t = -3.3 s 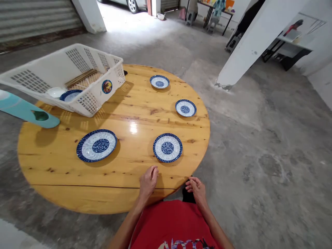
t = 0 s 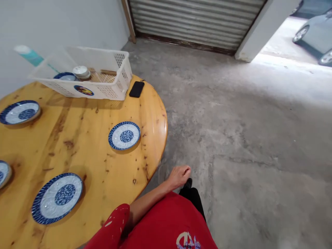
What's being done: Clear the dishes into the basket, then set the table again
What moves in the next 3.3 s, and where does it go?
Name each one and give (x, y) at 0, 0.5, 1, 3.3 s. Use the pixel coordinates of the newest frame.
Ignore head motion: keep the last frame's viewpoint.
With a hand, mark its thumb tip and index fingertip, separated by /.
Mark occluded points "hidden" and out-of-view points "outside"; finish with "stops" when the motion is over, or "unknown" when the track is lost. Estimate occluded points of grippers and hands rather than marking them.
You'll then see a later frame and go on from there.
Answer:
bundle of wooden chopsticks: (107, 73) (107, 73) (107, 73) (113, 80)
left hand: (189, 172)/(191, 176) (193, 127)/(195, 130) (180, 113)/(182, 115) (140, 104)/(143, 109)

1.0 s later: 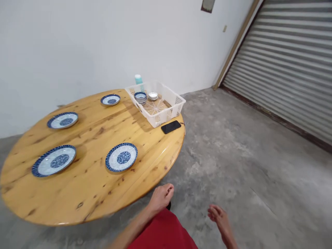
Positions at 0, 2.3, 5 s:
bundle of wooden chopsticks: (167, 104) (166, 108) (149, 133)
left hand: (173, 189)/(174, 195) (155, 144)/(155, 148) (155, 130)/(156, 133)
right hand: (212, 208)/(211, 209) (167, 112)/(167, 110) (150, 144)/(154, 145)

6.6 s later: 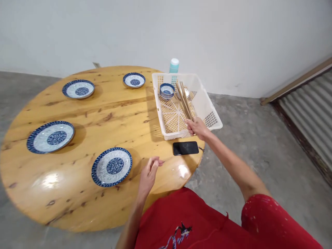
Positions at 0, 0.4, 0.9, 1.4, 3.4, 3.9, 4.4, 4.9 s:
bundle of wooden chopsticks: (185, 105) (187, 109) (187, 113) (187, 116) (177, 116) stops
small blue and white bowl: (167, 90) (167, 90) (167, 90) (167, 90) (169, 73) (114, 99) (106, 109) (104, 109)
stack of blue and white bowls: (167, 94) (167, 94) (167, 94) (167, 94) (170, 77) (118, 103) (110, 112) (108, 112)
left hand: (158, 162)/(160, 161) (150, 176)/(150, 178) (151, 165)/(150, 166) (149, 123)/(148, 122) (162, 77)/(163, 79) (110, 104)/(113, 105) (102, 113)/(103, 112) (96, 110)/(100, 111)

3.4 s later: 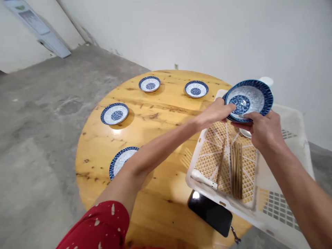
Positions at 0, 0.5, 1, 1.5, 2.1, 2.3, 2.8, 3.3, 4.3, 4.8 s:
small blue and white bowl: (248, 100) (164, 105) (155, 109) stops
stack of blue and white bowls: (247, 106) (165, 109) (157, 112) stops
left hand: (233, 103)/(232, 104) (157, 109)/(160, 110) (150, 112)/(152, 111) (146, 108)/(149, 109) (51, 168)/(56, 166) (40, 221)/(50, 219) outside outside (36, 159)/(47, 157) (71, 124)/(81, 125)
right hand: (241, 115)/(246, 108) (165, 114)/(165, 110) (156, 116)/(157, 113) (153, 114)/(157, 115) (128, 206)/(136, 201) (120, 244)/(128, 235) outside outside (52, 166)/(58, 164) (79, 147)/(84, 146)

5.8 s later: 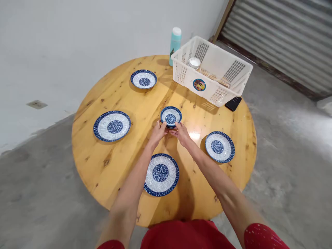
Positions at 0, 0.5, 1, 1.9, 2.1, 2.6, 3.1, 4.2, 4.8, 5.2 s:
small blue and white bowl: (171, 116) (173, 113) (174, 113) (223, 140) (223, 143) (223, 143) stops
left hand: (166, 121)/(164, 120) (168, 117)/(168, 118) (165, 112)/(162, 113) (216, 136)/(215, 136) (215, 139)/(216, 138) (215, 139)/(216, 138) (215, 139)/(216, 138) (187, 118)/(187, 117) (166, 115)/(164, 116) (165, 113)/(164, 113)
right hand: (175, 121)/(176, 123) (177, 117)/(177, 118) (181, 112)/(183, 114) (232, 144)/(236, 147) (232, 147)/(235, 151) (232, 148)/(234, 151) (231, 149)/(233, 151) (241, 140)/(240, 142) (187, 114)/(188, 118) unknown

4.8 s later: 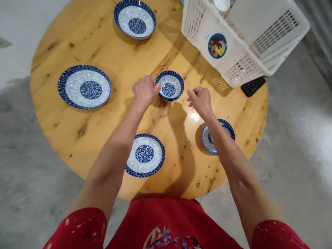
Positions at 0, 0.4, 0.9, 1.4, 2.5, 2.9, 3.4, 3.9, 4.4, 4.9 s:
small blue and white bowl: (170, 85) (170, 83) (153, 143) (147, 151) (146, 153) stops
left hand: (159, 84)/(157, 85) (157, 82)/(157, 81) (135, 146)/(130, 154) (131, 156)/(131, 158) (128, 158)/(133, 154) (128, 158)/(132, 155) (69, 191)/(80, 195) (107, 245)/(112, 243) outside/(115, 244) outside

